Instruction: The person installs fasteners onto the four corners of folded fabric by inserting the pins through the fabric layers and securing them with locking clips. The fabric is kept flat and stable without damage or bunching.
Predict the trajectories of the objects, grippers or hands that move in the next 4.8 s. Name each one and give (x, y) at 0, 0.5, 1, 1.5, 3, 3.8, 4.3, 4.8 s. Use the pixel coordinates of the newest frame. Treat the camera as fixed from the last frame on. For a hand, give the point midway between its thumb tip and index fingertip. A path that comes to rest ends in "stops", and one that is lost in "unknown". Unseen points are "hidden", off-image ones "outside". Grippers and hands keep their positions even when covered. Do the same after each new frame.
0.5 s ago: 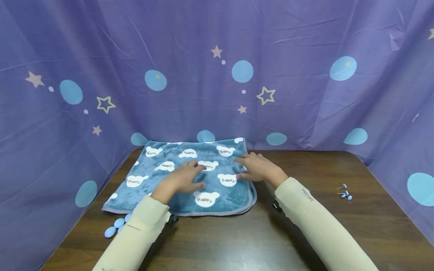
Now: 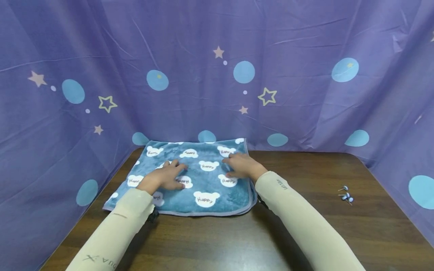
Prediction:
teal fleece cloth with white bears: (188, 177) (188, 177) (189, 178) (193, 178) (221, 180) (235, 180) (241, 180) (240, 180)
left hand: (183, 178) (182, 180) (184, 181) (188, 181) (217, 181) (232, 181) (238, 180) (240, 181)
right hand: (218, 169) (215, 172) (216, 174) (221, 174) (250, 177) (265, 178) (272, 178) (273, 178)

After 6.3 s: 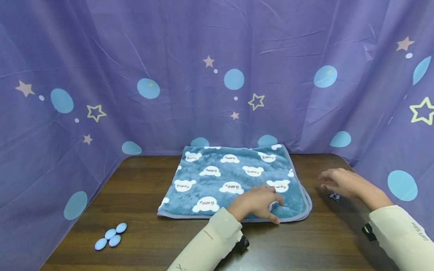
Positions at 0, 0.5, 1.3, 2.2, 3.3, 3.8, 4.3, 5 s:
blue-headed fastener pin: (332, 196) (332, 195) (328, 194) (320, 184) (314, 170) (309, 166) (303, 166) (283, 167)
left hand: (277, 216) (276, 217) (277, 215) (287, 218) (284, 197) (281, 188) (269, 173) (259, 161)
right hand: (314, 184) (323, 198) (322, 198) (313, 188) (306, 172) (301, 167) (295, 169) (278, 169)

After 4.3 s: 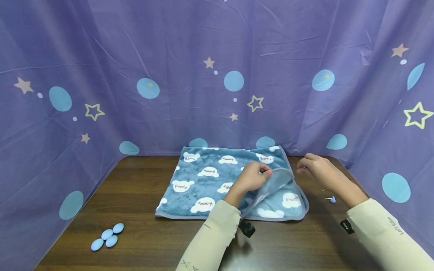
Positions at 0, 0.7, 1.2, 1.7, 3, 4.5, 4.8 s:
blue-headed fastener pin: (301, 167) (281, 168) (275, 167) (273, 163) (274, 161) hidden hidden
left hand: (268, 174) (257, 162) (259, 159) (260, 160) (263, 165) (183, 193) (158, 204)
right hand: (293, 170) (276, 171) (270, 169) (267, 158) (269, 161) stops

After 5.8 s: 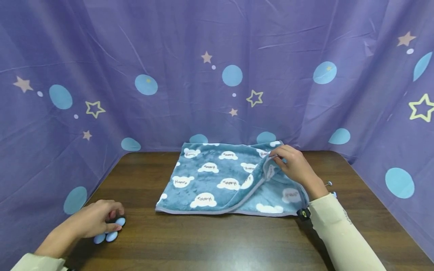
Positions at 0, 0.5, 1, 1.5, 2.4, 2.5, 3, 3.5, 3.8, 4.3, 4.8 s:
light blue round locking clip: (120, 222) (124, 215) (126, 211) (133, 198) (189, 171) (196, 169) (220, 158) (245, 155) (254, 154) (258, 152) (259, 152)
left hand: (118, 224) (122, 217) (124, 215) (130, 201) (186, 172) (193, 170) (217, 160) (241, 155) (250, 153) (253, 152) (254, 151)

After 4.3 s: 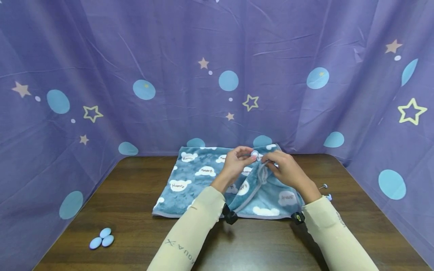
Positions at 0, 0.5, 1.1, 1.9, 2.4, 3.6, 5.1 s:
left hand: (250, 154) (250, 154) (250, 155) (253, 158) (253, 156) (230, 150) (193, 157)
right hand: (260, 164) (259, 164) (259, 164) (260, 163) (261, 162) (287, 171) (323, 201)

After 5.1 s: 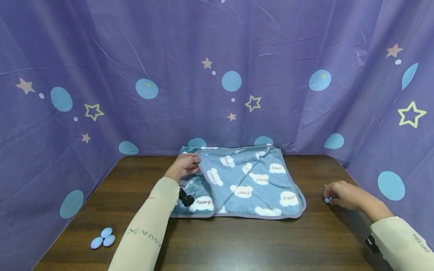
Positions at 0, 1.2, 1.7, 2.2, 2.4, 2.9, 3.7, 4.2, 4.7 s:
blue-headed fastener pin: (327, 200) (324, 197) (322, 195) (318, 194) (314, 191) (308, 189) (295, 180) (292, 174) (291, 173)
left hand: (195, 157) (194, 157) (195, 156) (194, 159) (206, 158) (249, 184) (276, 214) (276, 215) (275, 199)
right hand: (324, 201) (321, 199) (318, 198) (313, 196) (310, 193) (304, 191) (291, 181) (288, 176) (286, 176)

